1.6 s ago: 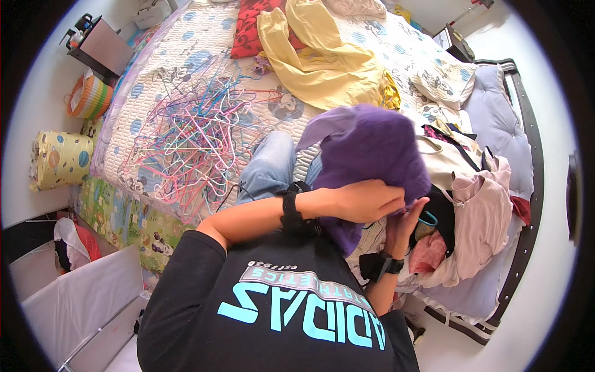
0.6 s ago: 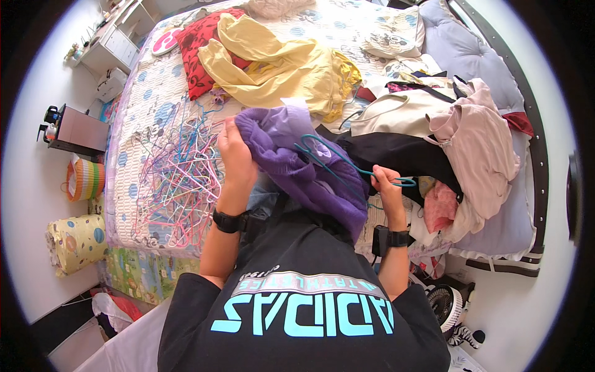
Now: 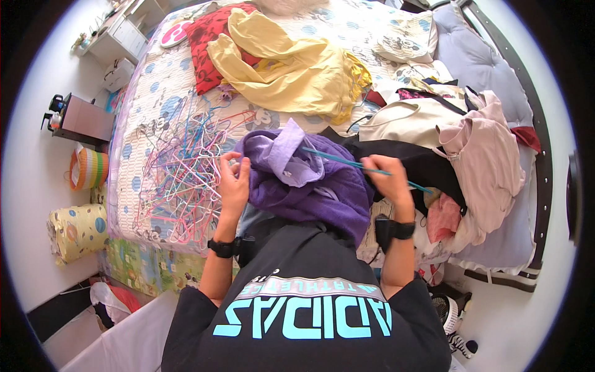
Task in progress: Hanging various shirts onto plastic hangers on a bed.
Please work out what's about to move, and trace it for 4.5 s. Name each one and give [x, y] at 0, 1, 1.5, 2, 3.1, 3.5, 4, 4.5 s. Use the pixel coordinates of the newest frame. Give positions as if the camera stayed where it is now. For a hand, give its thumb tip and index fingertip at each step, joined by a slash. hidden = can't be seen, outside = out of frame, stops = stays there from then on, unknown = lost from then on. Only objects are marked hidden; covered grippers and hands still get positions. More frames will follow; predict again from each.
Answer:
purple sweater with lavender collar: [307, 181] [320, 135] [386, 164] [367, 161] [320, 178] stops
teal plastic hanger: [353, 165] [392, 172] [407, 171] [423, 170] [355, 131] [346, 152] [352, 144] [317, 152]
left hand: [241, 157]/[240, 159] [376, 159]/[370, 145] [420, 256]/[438, 234] [367, 227]/[390, 199] [259, 134]/[256, 128] [251, 128]/[245, 131] [255, 131]/[248, 134] [259, 135]/[259, 130]
right hand: [366, 160]/[371, 168] [375, 155]/[371, 156] [408, 181]/[398, 181] [407, 153]/[399, 150] [376, 195]/[376, 184] [403, 209]/[407, 212] [388, 203]/[434, 165] [382, 209]/[389, 176]

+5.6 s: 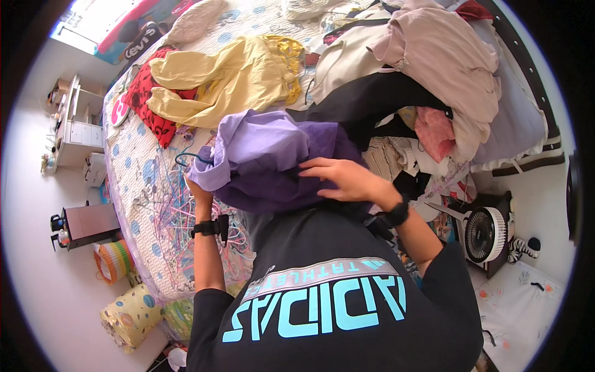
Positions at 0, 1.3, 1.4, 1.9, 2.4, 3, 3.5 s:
purple sweater with lavender collar: [279, 163] [283, 160] [283, 158] [289, 168] [297, 157] [304, 143] [307, 145]
teal plastic hanger: [193, 158] [198, 165] [198, 165] [224, 178] [245, 149] [284, 91] [272, 103]
left hand: [210, 168]/[206, 161] [214, 175]/[215, 171] [211, 175]/[213, 172] [229, 180]/[230, 179] [240, 162]/[240, 155] [210, 149]/[199, 142] [215, 147]/[204, 133]
right hand: [324, 190]/[307, 175] [332, 145]/[324, 108] [330, 134]/[320, 104] [332, 133]/[328, 120] [345, 136]/[335, 118] [378, 103]/[389, 98] [384, 110]/[396, 103]

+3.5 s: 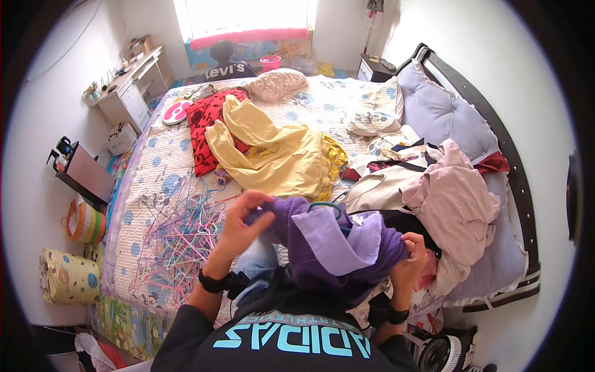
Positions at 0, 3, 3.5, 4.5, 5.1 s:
purple sweater with lavender collar: [335, 246] [150, 109] [291, 151] [289, 158] [289, 158]
left hand: [272, 215]/[269, 200] outside [281, 190]/[281, 181] [235, 248]/[235, 246] [241, 258]/[240, 254]
right hand: [393, 241]/[403, 239] [208, 103]/[205, 99] [306, 206]/[305, 208] [335, 257]/[333, 258] [327, 255]/[334, 253]

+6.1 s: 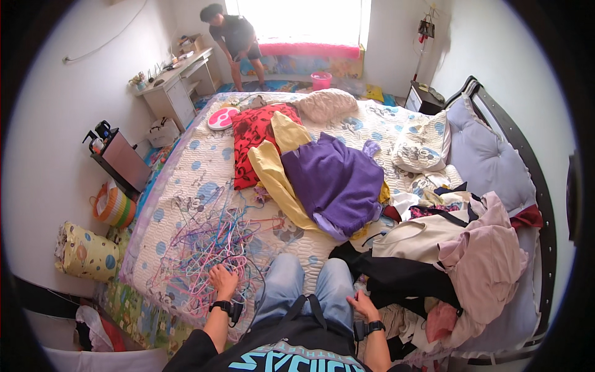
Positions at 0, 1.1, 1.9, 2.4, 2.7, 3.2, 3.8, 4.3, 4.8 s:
left hand: [232, 273]/[221, 267] [246, 240]/[243, 239] [260, 311]/[264, 314] [234, 353]/[235, 355] [260, 311]/[255, 300] [278, 297]/[276, 283] [279, 314]/[273, 324] [291, 293]/[290, 298] [287, 296]/[291, 293]
right hand: [346, 298]/[356, 297] [350, 305]/[359, 300] [344, 330]/[355, 310] [345, 331]/[355, 327] [340, 314]/[347, 294] [337, 292]/[336, 279] [368, 261]/[369, 266] [399, 303]/[398, 308] [396, 313]/[394, 315]

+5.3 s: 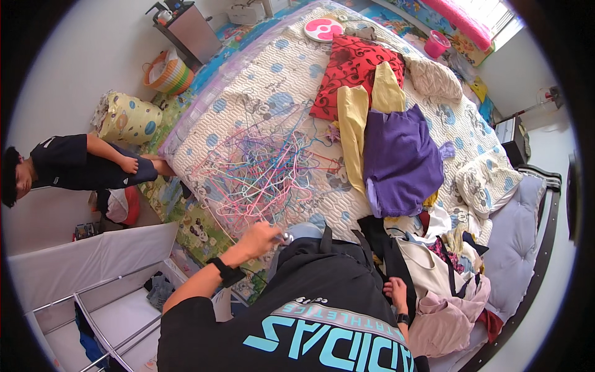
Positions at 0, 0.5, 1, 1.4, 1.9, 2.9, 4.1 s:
light pink plastic hanger: [223, 221] [223, 221] [223, 221] [223, 221] [223, 221] [223, 221] [238, 236]
small blue and silver object: [285, 239] [163, 200] [145, 207] hidden hidden hidden hidden
left hand: [274, 239]/[277, 233] [160, 198]/[161, 206] [141, 206]/[142, 210] [187, 204]/[187, 204] [291, 243]/[291, 227] [258, 223]/[259, 221] [234, 233]/[229, 236]
right hand: [391, 279]/[388, 280] [378, 277]/[376, 279] [382, 278]/[380, 280] [382, 273]/[379, 275] [379, 275]/[377, 277] [388, 282]/[385, 283] [403, 270]/[401, 272]

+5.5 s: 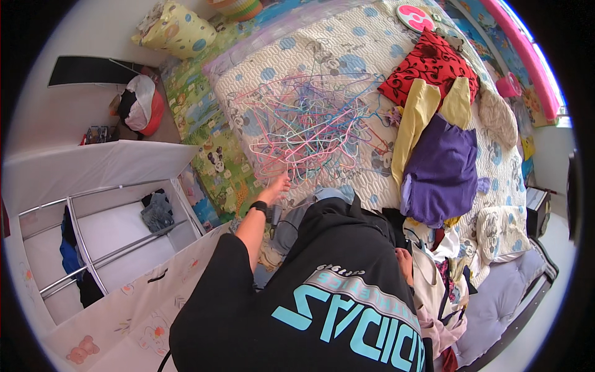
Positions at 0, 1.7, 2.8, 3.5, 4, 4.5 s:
dusty pink shirt: [444, 333] [444, 333] [491, 292] [485, 77] [494, 125] [484, 223]
light pink plastic hanger: [274, 167] [419, 342] [439, 333] [477, 292] [488, 281] [470, 281]
left hand: [287, 172]/[290, 179] [418, 308]/[422, 317] [559, 222]/[558, 228] unknown
right hand: [399, 249]/[396, 249] [434, 348]/[440, 339] [428, 365]/[432, 350] [470, 309]/[462, 304] [473, 309]/[466, 303] [459, 313]/[465, 312]

